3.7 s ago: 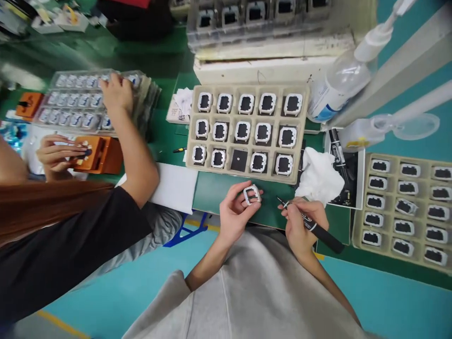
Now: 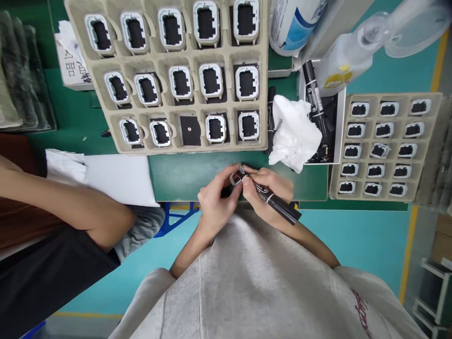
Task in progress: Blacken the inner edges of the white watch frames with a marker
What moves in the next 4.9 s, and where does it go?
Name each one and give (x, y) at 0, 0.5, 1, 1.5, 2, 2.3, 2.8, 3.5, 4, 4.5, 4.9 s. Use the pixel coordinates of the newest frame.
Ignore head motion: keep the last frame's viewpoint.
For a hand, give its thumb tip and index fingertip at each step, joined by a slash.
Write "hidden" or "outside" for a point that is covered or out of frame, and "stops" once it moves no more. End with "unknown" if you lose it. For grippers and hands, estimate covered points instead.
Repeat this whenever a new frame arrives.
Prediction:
black marker pen: (274, 201) (272, 199) (279, 198) (281, 195) (284, 200) (283, 208) (281, 209) (273, 216) (278, 205) (290, 197) (290, 196)
white watch frame: (238, 175) (237, 175) (236, 176) (236, 177) (236, 176) (234, 177) (234, 175) (230, 177) (236, 173) (215, 170) (189, 125)
left hand: (239, 180)/(238, 167) (239, 180)/(237, 167) (249, 185)/(235, 167) (251, 186)/(237, 168) (254, 193)/(238, 169) (249, 191)/(235, 173) (249, 191)/(235, 171) (243, 195)/(228, 173) (251, 189)/(235, 164) (234, 179)/(219, 154) (199, 137)/(185, 104)
right hand: (244, 177)/(247, 187) (244, 177)/(246, 187) (246, 179)/(251, 186) (247, 177)/(252, 184) (253, 185)/(261, 188) (250, 191)/(258, 194) (247, 194)/(254, 196) (241, 205)/(247, 208) (244, 189)/(250, 187) (261, 181)/(269, 181) (263, 178)/(269, 181)

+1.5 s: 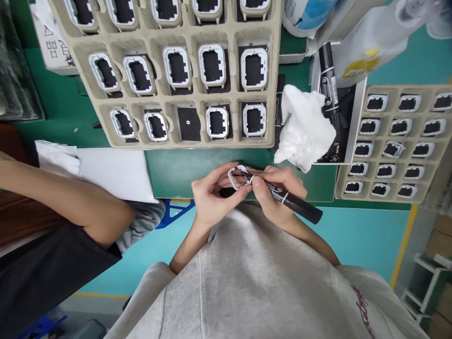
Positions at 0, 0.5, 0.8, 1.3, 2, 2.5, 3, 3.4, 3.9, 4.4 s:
black marker pen: (287, 198) (292, 205) (290, 213) (287, 214) (278, 221) (284, 210) (297, 200) stops
white watch frame: (239, 177) (240, 177) (238, 178) (237, 176) (233, 178) (239, 173) (218, 169) (190, 119) stops
left hand: (255, 186)/(240, 166) (258, 194)/(241, 167) (252, 192)/(238, 172) (252, 193)/(238, 170) (246, 196)/(230, 172) (255, 189)/(238, 161) (237, 179)/(221, 151) (200, 132)/(183, 94) (197, 129)/(186, 104) (197, 126)/(169, 84)
right hand: (251, 177)/(257, 185) (257, 187)/(266, 191) (254, 193)/(263, 197) (250, 195)/(258, 199) (244, 208)/(250, 211) (247, 190)/(255, 190) (266, 181)/(274, 181) stops

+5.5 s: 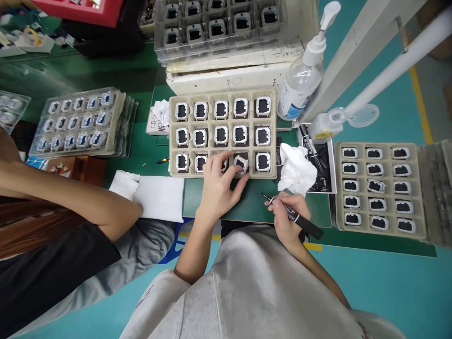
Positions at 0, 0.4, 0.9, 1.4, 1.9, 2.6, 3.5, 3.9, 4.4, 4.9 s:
black marker pen: (294, 216) (294, 216) (294, 216) (295, 216) (292, 215) (287, 219) stops
white watch frame: (241, 164) (247, 165) (235, 175) (244, 199) (254, 197) (256, 199) stops
left hand: (245, 174)/(243, 172) (248, 172)/(247, 170) (242, 179)/(235, 172) (257, 203)/(245, 189) (259, 207)/(253, 188) (260, 205)/(259, 193) stops
right hand: (273, 200)/(278, 203) (273, 200)/(278, 203) (272, 200)/(277, 204) (271, 200)/(277, 203) (269, 199)/(275, 201) (265, 201)/(265, 205) stops

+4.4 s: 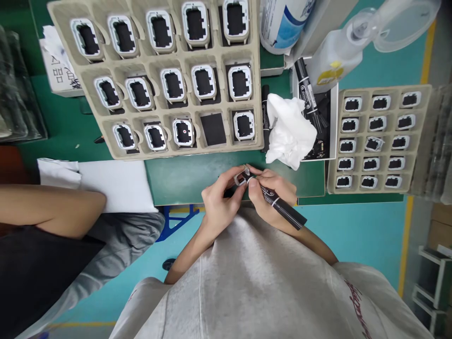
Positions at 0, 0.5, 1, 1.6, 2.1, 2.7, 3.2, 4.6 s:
black marker pen: (278, 202) (278, 202) (278, 202) (278, 202) (282, 200) (283, 198) (282, 197) (289, 195)
left hand: (244, 181)/(242, 170) (244, 181)/(243, 169) (245, 181)/(243, 169) (245, 181)/(242, 169) (254, 185)/(238, 166) stops
right hand: (249, 180)/(249, 188) (250, 180)/(251, 187) (250, 179)/(251, 187) (250, 180)/(251, 188) (250, 181)/(256, 186) (252, 181)/(259, 183) (254, 183)/(260, 183) (261, 180)/(268, 182)

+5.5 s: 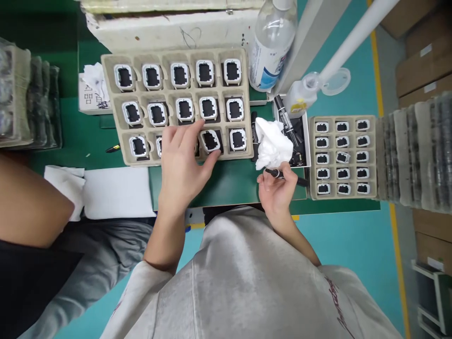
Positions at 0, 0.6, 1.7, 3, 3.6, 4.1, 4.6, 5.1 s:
black marker pen: (287, 177) (288, 179) (283, 184) (260, 196) (262, 197) stops
white watch frame: (237, 139) (238, 138) (226, 181) (233, 179) stops
left hand: (217, 151)/(210, 125) (230, 147)/(237, 131) (232, 194)/(227, 172) (232, 186)/(235, 171) (231, 186)/(237, 172) stops
right hand: (283, 162)/(281, 177) (284, 165)/(282, 179) (270, 168)/(272, 173) (237, 180)/(235, 179) (238, 180)/(238, 180) (239, 180)/(239, 181) stops

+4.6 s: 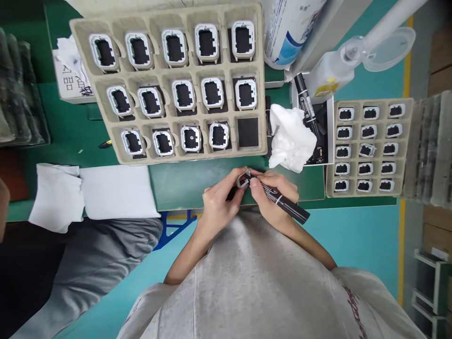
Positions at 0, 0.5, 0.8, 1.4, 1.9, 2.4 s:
left hand: (241, 184)/(247, 173) (240, 184)/(245, 172) (240, 185)/(245, 172) (241, 184)/(246, 173) (241, 184)/(246, 173) (252, 191)/(245, 167)

